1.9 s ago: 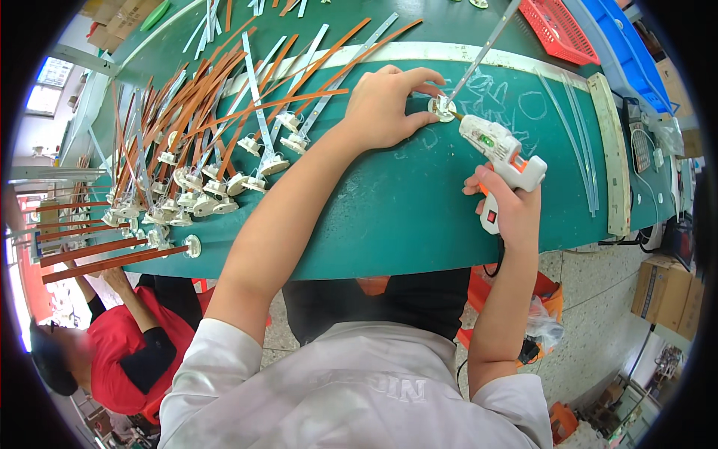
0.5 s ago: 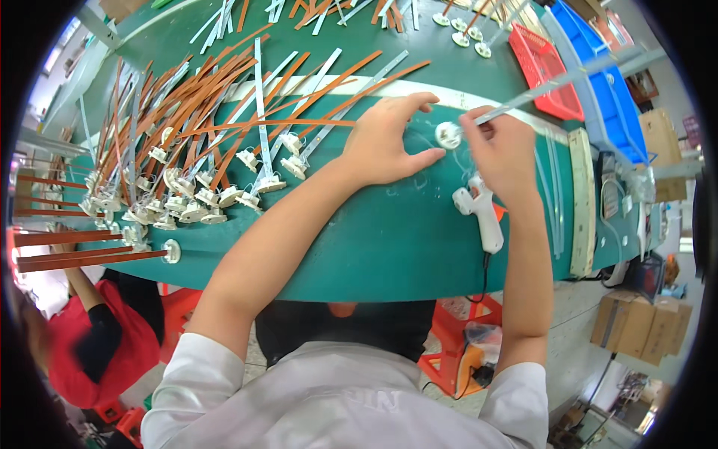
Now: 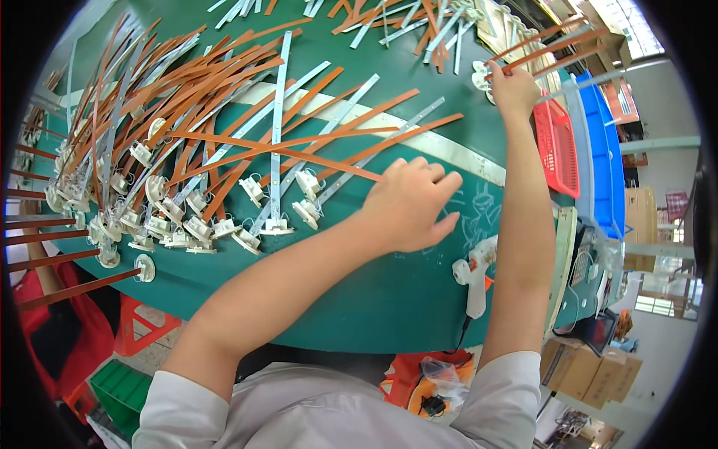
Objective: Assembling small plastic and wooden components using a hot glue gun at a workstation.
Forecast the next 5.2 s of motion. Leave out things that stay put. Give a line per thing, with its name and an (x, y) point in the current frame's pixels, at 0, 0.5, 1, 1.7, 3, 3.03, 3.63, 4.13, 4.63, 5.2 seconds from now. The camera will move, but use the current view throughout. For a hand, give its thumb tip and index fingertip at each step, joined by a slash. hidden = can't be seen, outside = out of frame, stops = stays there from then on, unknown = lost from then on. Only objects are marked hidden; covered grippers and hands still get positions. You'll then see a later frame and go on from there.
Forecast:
white hot glue gun: (477, 273) (477, 273) (477, 273) (477, 273) (477, 273) (477, 273) (477, 273) (477, 273) (479, 254) (496, 277)
LED strip on round white base: (563, 91) (567, 92) (545, 92) stops
LED strip on round white base: hidden hidden hidden (214, 109) (584, 208) (578, 206) (514, 190) (503, 190) (506, 191) (512, 202)
left hand: (452, 214)/(448, 189) (453, 215)/(449, 192) (453, 212)/(450, 189) (451, 207)/(450, 194) (450, 231)/(466, 191) (450, 230)/(465, 191) (440, 224)/(454, 198) (439, 226)/(454, 198) (432, 226)/(451, 200) (434, 230)/(454, 205)
right hand: (491, 59)/(499, 75) (493, 71)/(503, 89) (472, 58)/(478, 58) (235, 115)/(242, 108) (496, 217)/(500, 218) (492, 216)/(495, 216) (484, 272)/(512, 250) (454, 254)/(460, 222) (474, 280)/(497, 254) (479, 293)/(482, 285)

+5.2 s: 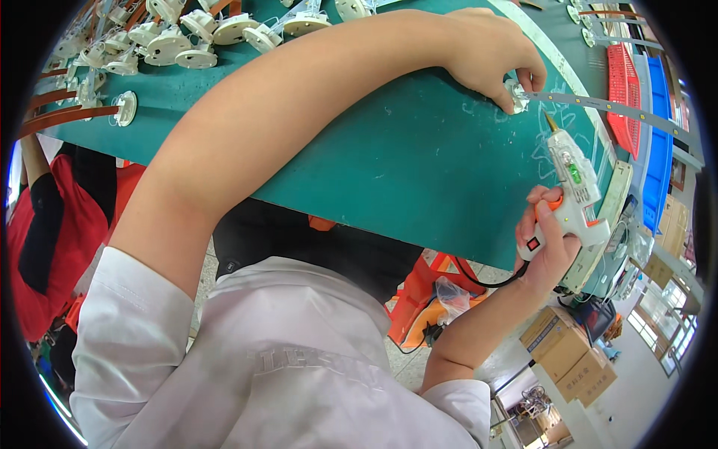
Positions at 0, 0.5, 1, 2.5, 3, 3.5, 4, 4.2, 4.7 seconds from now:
white hot glue gun: (572, 185) (560, 171) (557, 169) (552, 171) (548, 168) (543, 163) (537, 161) stops
LED strip on round white base: (600, 104) (597, 105) hidden (598, 103) (592, 97) (585, 84) (562, 71) (561, 72) (562, 79)
right hand: (546, 201)/(550, 193) (535, 185)/(537, 181) (535, 178)/(538, 171) (528, 189)/(534, 179) (525, 185)/(528, 178) (521, 182)/(524, 176) (515, 179)/(517, 174) stops

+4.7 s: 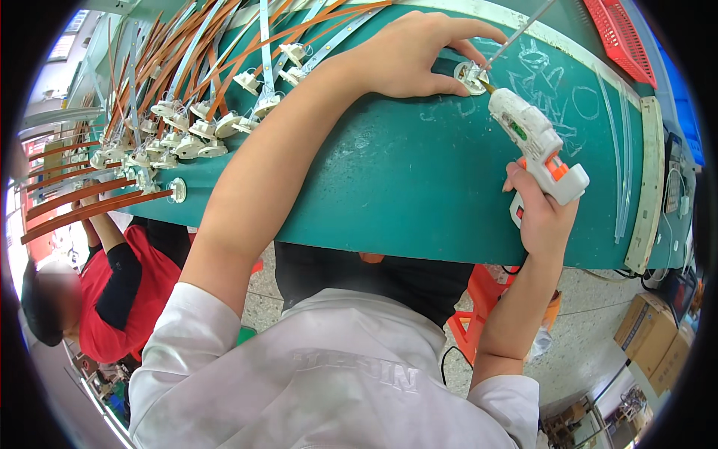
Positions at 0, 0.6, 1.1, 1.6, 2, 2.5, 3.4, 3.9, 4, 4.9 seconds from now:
white hot glue gun: (533, 139) (532, 139) (535, 140) (531, 139) (530, 138) (531, 139) (530, 138) (530, 149) (523, 150) (548, 171)
LED strip on round white base: (510, 39) (511, 41) (515, 37) (514, 39) (507, 41) (504, 39) (504, 35) (545, 15) (556, 13) (586, 37)
left hand: (465, 89)/(509, 33) (472, 95)/(501, 40) (466, 92)/(498, 38) (464, 89)/(502, 40) (462, 88)/(504, 43) (461, 85)/(504, 40) (465, 88)/(501, 42) (463, 90)/(499, 40) (465, 90)/(498, 42) (482, 104)/(504, 52)
right hand: (515, 170)/(517, 164) (514, 169)/(516, 167) (517, 173)/(516, 164) (514, 170)/(516, 164) (514, 169)/(514, 168) (515, 170)/(514, 171) (516, 170)/(515, 166) (514, 176)/(513, 174) (510, 175)/(511, 174) (532, 118)/(569, 102)

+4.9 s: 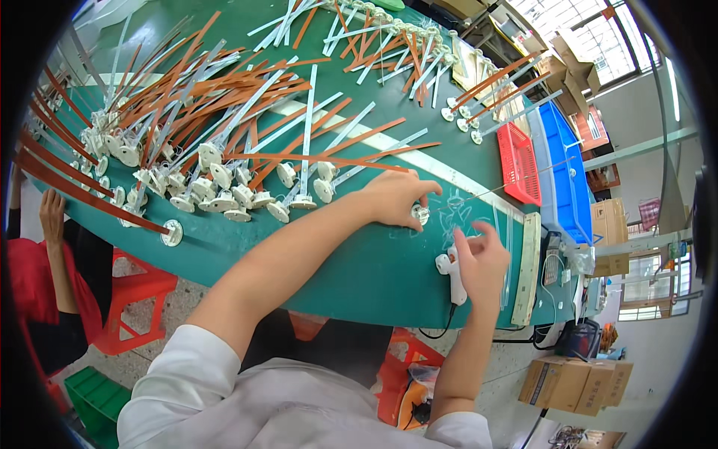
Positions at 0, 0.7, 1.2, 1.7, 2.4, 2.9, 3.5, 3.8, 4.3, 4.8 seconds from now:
white hot glue gun: (454, 275) (454, 275) (454, 275) (454, 275) (454, 275) (454, 275) (454, 275) (459, 262) (479, 265) (453, 253)
LED strip on round white base: (494, 191) (521, 139) (498, 146) stops
LED strip on round white base: hidden hidden hidden (229, 138) (440, 149) (520, 193) (502, 184) (492, 182) stops
left hand: (418, 228)/(439, 196) (438, 239)/(448, 185) (440, 236)/(441, 188) (433, 235)/(433, 204) (436, 220)/(436, 201) (435, 227)/(443, 193) (428, 222)/(441, 200) (424, 219)/(437, 199) stops
right hand: (450, 239)/(473, 228) (496, 141)/(499, 147) (463, 147)/(467, 147) (246, 136)/(231, 121) (414, 135)/(406, 121) (464, 200)/(464, 200) (473, 263)/(478, 265) (464, 280)/(478, 254) (463, 286)/(467, 268) (434, 265)/(439, 262)

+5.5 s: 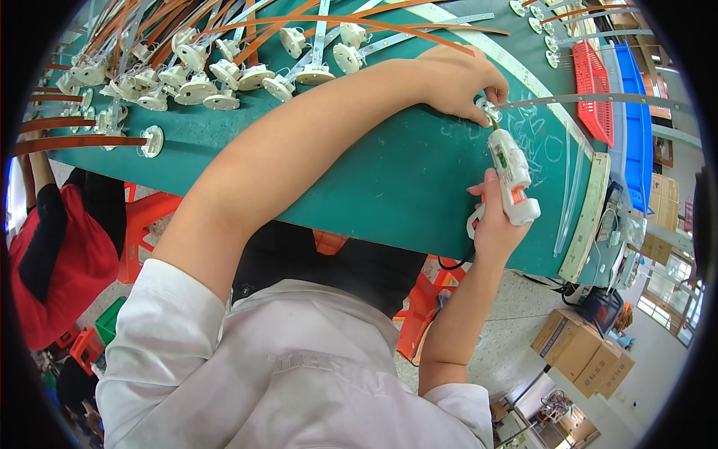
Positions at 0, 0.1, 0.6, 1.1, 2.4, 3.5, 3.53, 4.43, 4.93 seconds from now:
LED strip on round white base: (580, 98) (580, 97) (578, 97) (576, 97) (578, 94) (577, 126) (579, 121) (573, 83) (574, 92)
left hand: (486, 123)/(497, 102) (486, 123)/(497, 102) (484, 122)/(496, 101) (484, 122)/(497, 101) (477, 118)/(497, 102) (471, 118)/(496, 86) (471, 118)/(496, 88) (481, 129)/(480, 90) (478, 128)/(484, 94)
right hand: (491, 171)/(497, 166) (489, 173)/(495, 167) (493, 171)/(495, 165) (489, 170)/(490, 168) (487, 185)/(489, 180) stops

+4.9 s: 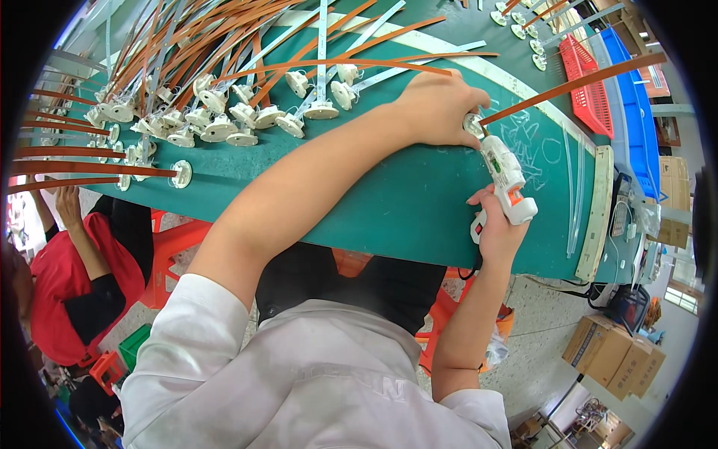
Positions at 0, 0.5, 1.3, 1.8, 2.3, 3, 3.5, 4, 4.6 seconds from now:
LED strip on round white base: (559, 90) (563, 103) stops
right hand: (487, 193)/(488, 186) (484, 196)/(485, 190) (482, 203)/(482, 195) (480, 199)/(482, 197) (471, 189)/(483, 197) (465, 186)/(482, 195) (466, 188)/(483, 198) (472, 187)/(483, 201) (472, 190)/(485, 200)

